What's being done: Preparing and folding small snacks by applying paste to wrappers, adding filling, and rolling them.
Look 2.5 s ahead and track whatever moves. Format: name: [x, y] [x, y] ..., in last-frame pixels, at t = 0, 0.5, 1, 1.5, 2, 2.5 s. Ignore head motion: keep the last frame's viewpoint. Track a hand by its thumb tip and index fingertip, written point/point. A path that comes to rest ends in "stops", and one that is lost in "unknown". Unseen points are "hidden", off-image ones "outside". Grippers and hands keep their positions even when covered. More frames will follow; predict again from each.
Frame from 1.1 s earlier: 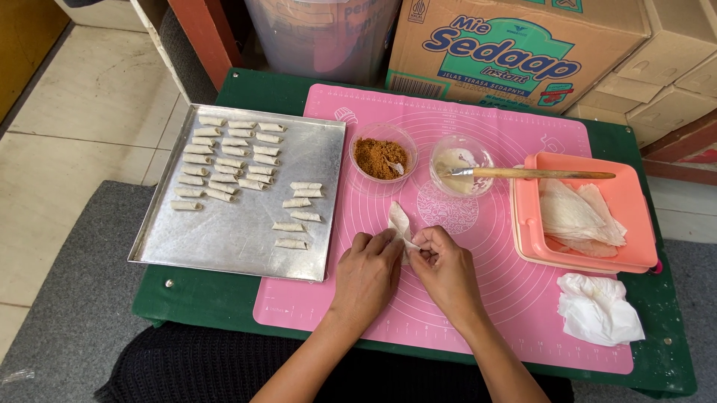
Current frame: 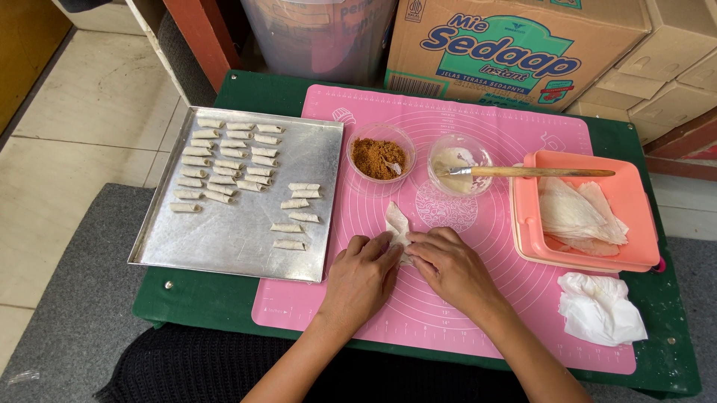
left hand: [395, 264]/[399, 250] [391, 258]/[396, 246] [384, 260]/[390, 244] [381, 256]/[383, 249] [389, 260]/[393, 254] [389, 262]/[393, 254]

